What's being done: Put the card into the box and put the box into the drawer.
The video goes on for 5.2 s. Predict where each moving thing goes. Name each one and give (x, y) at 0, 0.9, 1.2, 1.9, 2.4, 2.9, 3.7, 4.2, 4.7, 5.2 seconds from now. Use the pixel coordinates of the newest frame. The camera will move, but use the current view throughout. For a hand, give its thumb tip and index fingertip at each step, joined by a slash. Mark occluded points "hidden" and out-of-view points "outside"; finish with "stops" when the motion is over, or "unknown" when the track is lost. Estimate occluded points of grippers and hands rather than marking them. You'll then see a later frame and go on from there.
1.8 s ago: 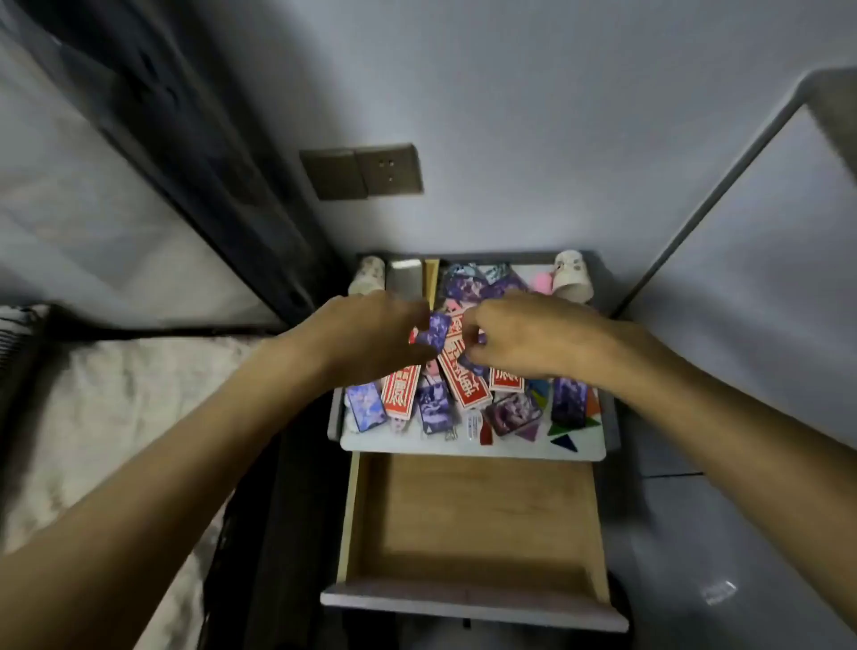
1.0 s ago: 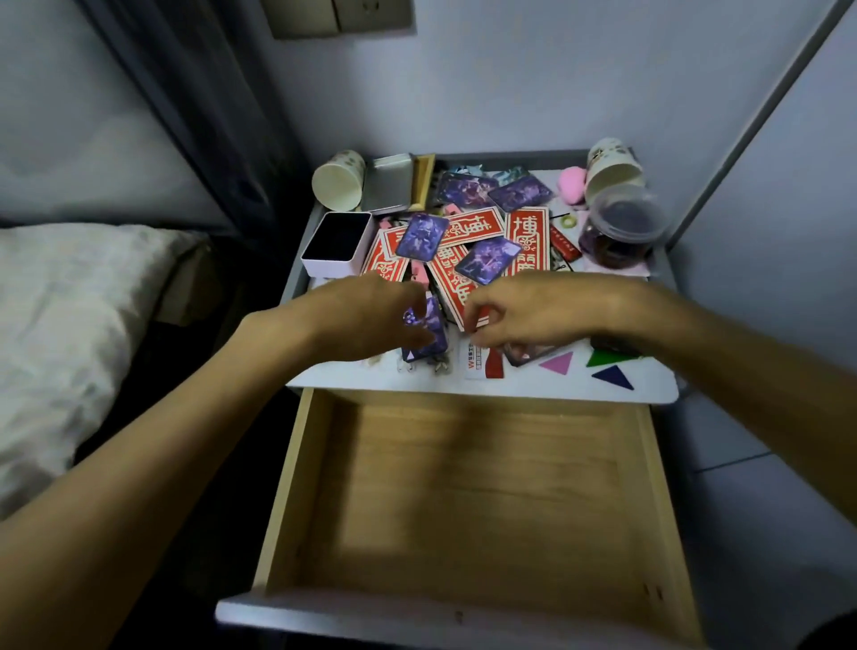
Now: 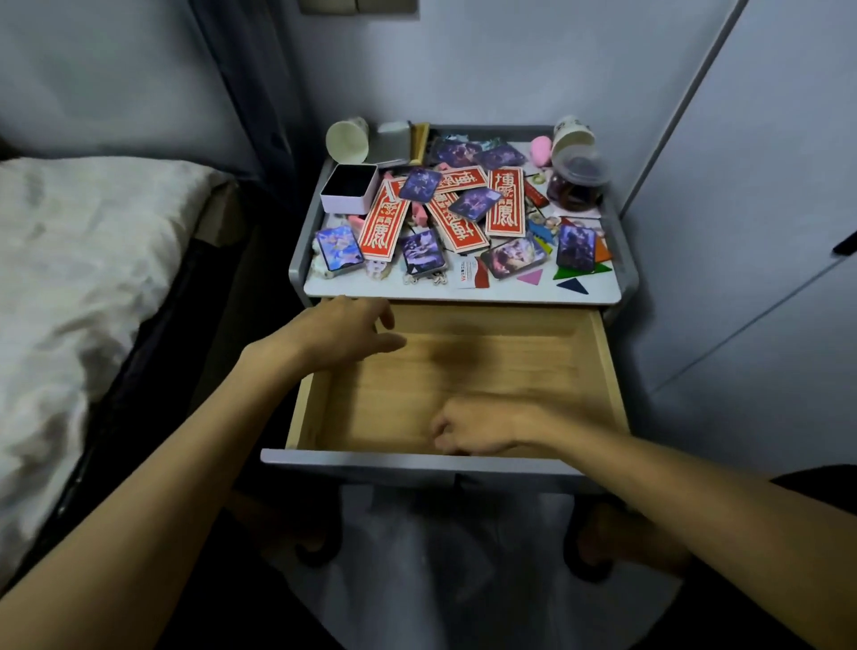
white tin box base: (349, 188) (349, 188) (350, 190) (292, 200) (268, 192) (297, 196) (324, 200) (346, 213) (353, 209) (354, 210)
bright blue and pink card: (339, 248) (339, 248) (339, 248) (339, 248) (340, 247) (431, 186) (439, 192) (418, 172) (390, 193) (387, 195)
purple character card: (420, 185) (420, 185) (420, 185) (420, 185) (420, 185) (420, 185) (416, 189) (377, 176) (350, 204) (341, 201)
left hand: (408, 339)/(392, 324) (327, 228)/(330, 239) (307, 205)/(315, 215) (266, 197)/(280, 196) (248, 192)/(252, 184) (274, 195)/(282, 189) (296, 194)/(301, 190) (321, 204)/(332, 207) (337, 193)/(342, 197) (340, 200)/(344, 201)
right hand: (438, 438)/(443, 445) (356, 218)/(355, 194) (353, 219)/(355, 198) (320, 205)/(316, 191) (329, 271)/(332, 219) (418, 170)/(432, 162) (413, 191)/(436, 171) (399, 170)/(402, 160) (362, 193)/(369, 183) (371, 168)/(381, 174)

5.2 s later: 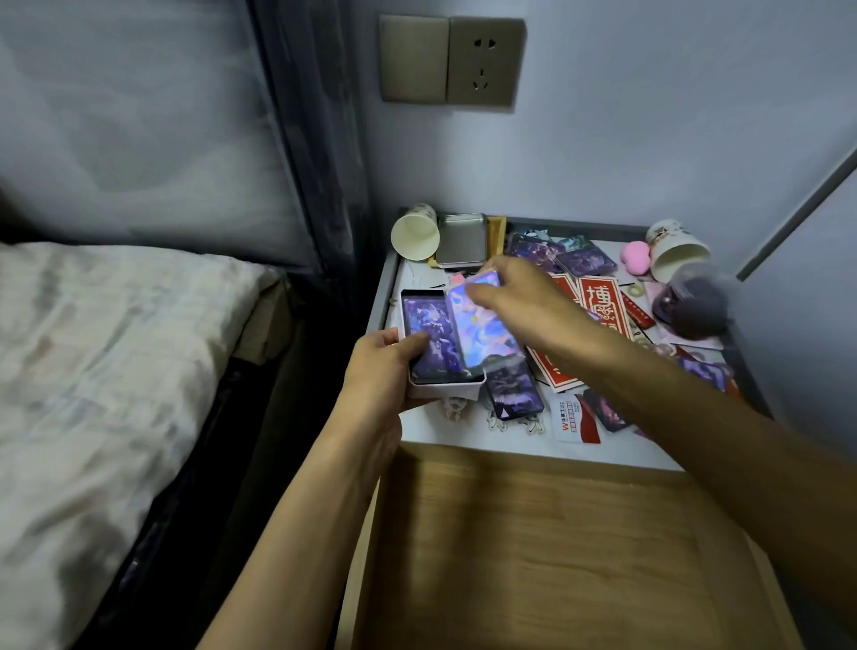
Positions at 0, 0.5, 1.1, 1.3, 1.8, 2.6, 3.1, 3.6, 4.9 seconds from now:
white tin box base: (442, 343) (448, 348) (448, 347) (448, 349) (448, 333) (452, 330) (449, 331) (462, 340) (521, 395)
bright blue and pink card: (482, 322) (458, 328) (444, 341) (441, 346) (444, 327) (446, 327) (444, 328) (455, 336) (511, 373)
purple character card: (588, 261) (588, 261) (588, 261) (588, 261) (577, 256) (553, 253) (550, 256) (592, 248) (585, 408)
dark purple character card: (537, 251) (537, 251) (537, 251) (537, 251) (537, 251) (537, 251) (537, 251) (550, 249) (542, 400)
left hand: (430, 335)/(436, 338) (429, 330)/(441, 338) (437, 340)/(443, 343) (444, 337)/(447, 346) (444, 320)/(442, 329) (448, 317)/(445, 323) (446, 318)/(444, 322) (458, 330)/(459, 334) (522, 388)/(512, 389)
right hand: (467, 291)/(475, 294) (453, 292)/(456, 294) (445, 316)/(450, 296) (453, 306)/(453, 298) (552, 268)/(582, 258) (529, 251)/(558, 235) (533, 253)/(555, 231) (584, 242)/(602, 224) (589, 400)/(583, 393)

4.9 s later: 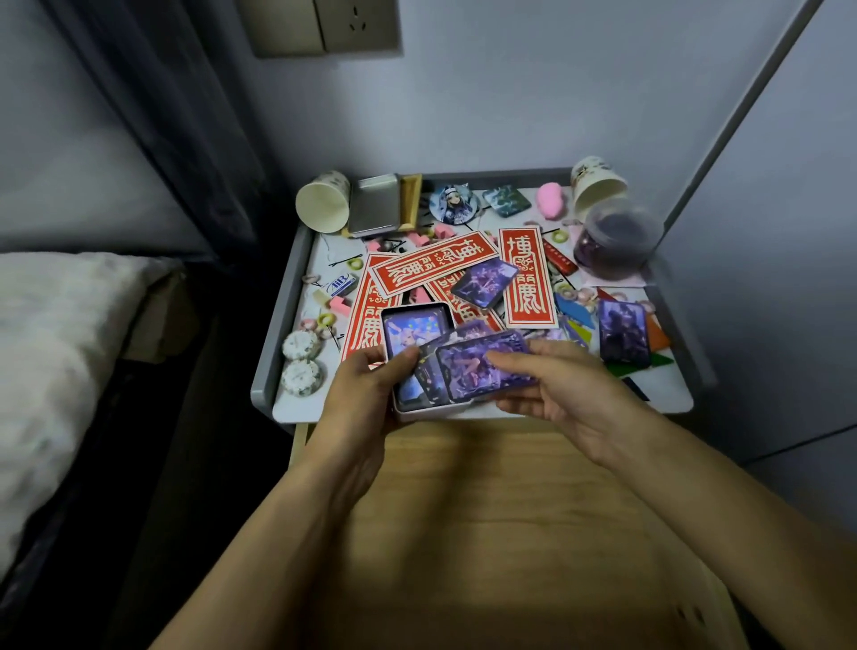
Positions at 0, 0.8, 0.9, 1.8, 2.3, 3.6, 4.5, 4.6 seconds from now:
white tin box base: (423, 359) (465, 396) (462, 396) (467, 395) (436, 376) (351, 332) (333, 332) (332, 334)
purple character card: (485, 365) (491, 373) (489, 372) (466, 389) (428, 370) (331, 326) (306, 326) (304, 328)
dark purple character card: (439, 362) (465, 415) (460, 414) hidden hidden hidden hidden hidden
violet character card: (485, 281) (485, 281) (485, 281) (485, 281) (485, 281) (492, 265) (427, 341) (425, 341)
dark purple and white card: (419, 348) (419, 348) (419, 348) (419, 348) (419, 348) (419, 348) (432, 378) (431, 379)
red paper talisman strip: (434, 263) (434, 263) (434, 263) (434, 263) (434, 263) (457, 242) (451, 246) (451, 246)
left hand: (420, 352)/(417, 355) (459, 370)/(455, 372) (455, 371)/(450, 371) (457, 371)/(457, 377) (429, 361)/(426, 363) (349, 321)/(356, 322) (329, 320)/(344, 322) (328, 321)/(341, 322)
right hand: (490, 356)/(488, 349) (488, 365)/(481, 346) (486, 365)/(479, 348) (456, 361)/(469, 332) (445, 364)/(449, 314) (482, 265)/(513, 220) (411, 365)/(439, 312) (412, 366)/(436, 313)

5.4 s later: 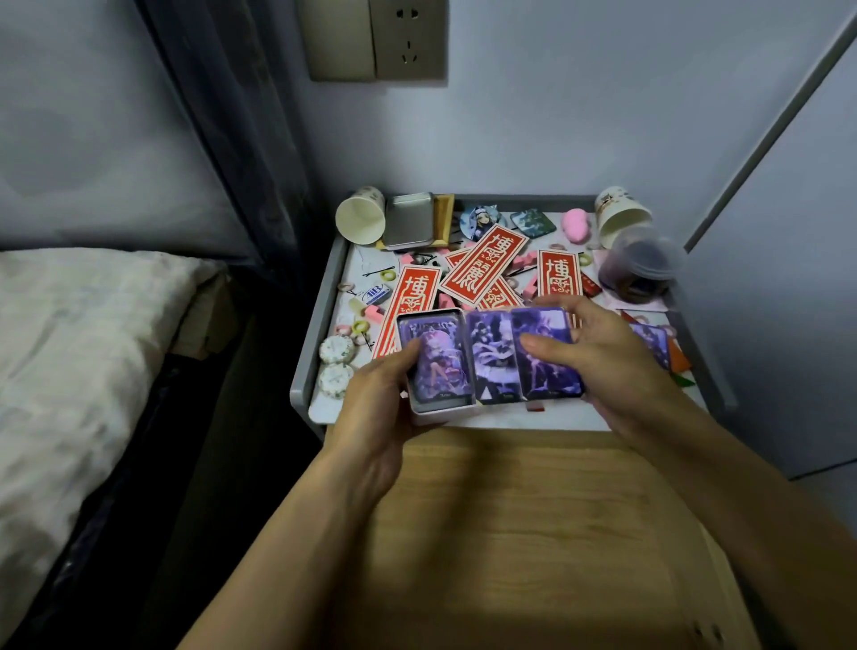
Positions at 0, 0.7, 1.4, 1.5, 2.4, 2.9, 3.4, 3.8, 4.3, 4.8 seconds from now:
white tin box base: (437, 365) (491, 394) (504, 402) (506, 402) (493, 395) (497, 397) (494, 395) (494, 394) (493, 394) (500, 399)
violet character card: (546, 352) (532, 384) (505, 396) (506, 397) (492, 389) (495, 391) (492, 389) (493, 387) (492, 388) (500, 393)
dark purple and white card: (493, 357) (488, 391) hidden hidden hidden hidden hidden hidden hidden hidden
dark indigo character card: (651, 344) (651, 344) (651, 344) (651, 344) (651, 344) (640, 346) (614, 380) (603, 385) (645, 369) (634, 369)
pink and black character card: (576, 371) (576, 371) (576, 371) (576, 371) (576, 371) (576, 371) (576, 371) (576, 371) (603, 374) (617, 405)
left hand: (430, 344)/(445, 353) (480, 372)/(474, 374) (491, 377)/(496, 389) (494, 377)/(498, 389) (488, 380)/(483, 381) (493, 383)/(485, 387) (492, 380)/(489, 386) (491, 380)/(487, 386) (492, 380)/(486, 384) (499, 383)/(490, 387)
right hand: (521, 344)/(529, 305) (504, 372)/(526, 338) (501, 367)/(506, 342) (500, 370)/(507, 340) (516, 370)/(517, 318) (614, 369)/(650, 324) (597, 371)/(613, 343) (571, 378)/(605, 340) (610, 361)/(624, 333) (602, 364)/(607, 323)

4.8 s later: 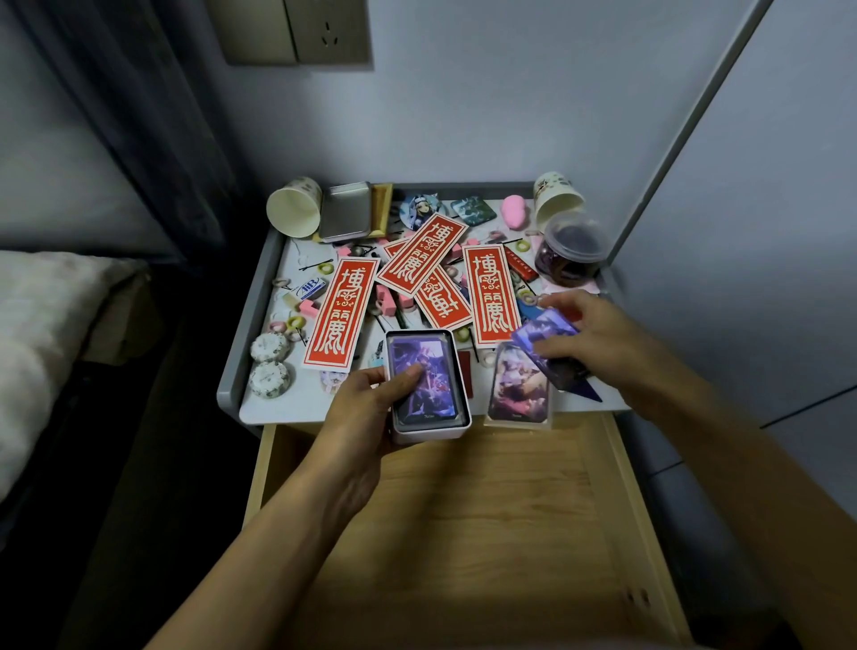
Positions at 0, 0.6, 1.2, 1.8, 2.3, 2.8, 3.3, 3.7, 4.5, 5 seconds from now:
white tin box base: (427, 386) (450, 400) (440, 394) (446, 397) (434, 394) (437, 400) (434, 400) (428, 397) (425, 391) (390, 373)
dark indigo character card: (552, 348) (482, 358) (471, 367) (445, 392) (430, 388) (435, 392) (433, 392) (425, 391) (421, 387) (383, 370)
pink and black character card: (520, 385) (449, 399) (431, 391) hidden hidden hidden hidden hidden hidden hidden
left hand: (423, 370)/(420, 375) (448, 385)/(448, 384) (431, 375)/(438, 378) (436, 379)/(440, 378) (424, 370)/(433, 377) (430, 377)/(436, 381) (420, 368)/(430, 381) (405, 365)/(422, 378) (409, 360)/(418, 381) (381, 355)/(380, 362)
right hand: (526, 346)/(532, 305) (464, 359)/(468, 332) (468, 353)/(466, 302) (436, 380)/(451, 337) (425, 426)/(419, 334) (421, 435)/(413, 337) (420, 438)/(410, 335) (414, 436)/(410, 329) (412, 431)/(407, 327) (372, 398)/(364, 310)

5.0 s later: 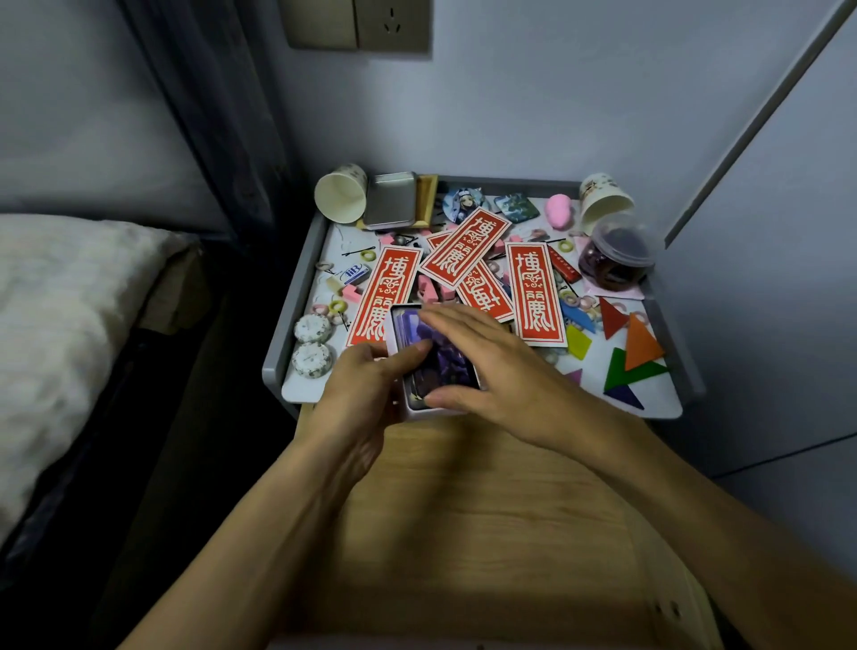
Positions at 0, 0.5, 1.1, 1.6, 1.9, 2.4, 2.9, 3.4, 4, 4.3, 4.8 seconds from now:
white tin box base: (434, 360) (320, 308) (328, 313) (431, 358) (424, 341) (432, 351) (442, 349) (453, 349) (449, 357) (444, 406) (452, 399)
white tin lid with picture: (390, 200) (384, 198) (386, 192) (488, 313) (480, 322) (470, 326) (465, 332) (464, 338) (452, 344) (445, 400) (453, 391)
dark indigo character card: (435, 355) (319, 299) (326, 304) (431, 351) (420, 333) (413, 321) hidden hidden hidden hidden hidden
left hand: (426, 342)/(424, 349) (313, 293)/(329, 302) (323, 300)/(334, 302) (423, 344)/(431, 342) (427, 329)/(430, 329) (427, 324)/(445, 329) (424, 320)/(456, 320) (438, 324)/(456, 321) (403, 302)/(427, 325) (418, 310)/(408, 373) (424, 322)/(416, 380)
right hand: (419, 383)/(414, 296) (384, 227)/(387, 210) (397, 207)/(397, 191) (524, 309)/(534, 262) (466, 359)/(501, 303) (455, 367)/(491, 313) (448, 375)/(489, 318) (442, 384)/(488, 319) (475, 366)/(462, 351) (466, 374)/(448, 371) (467, 370)/(451, 369)

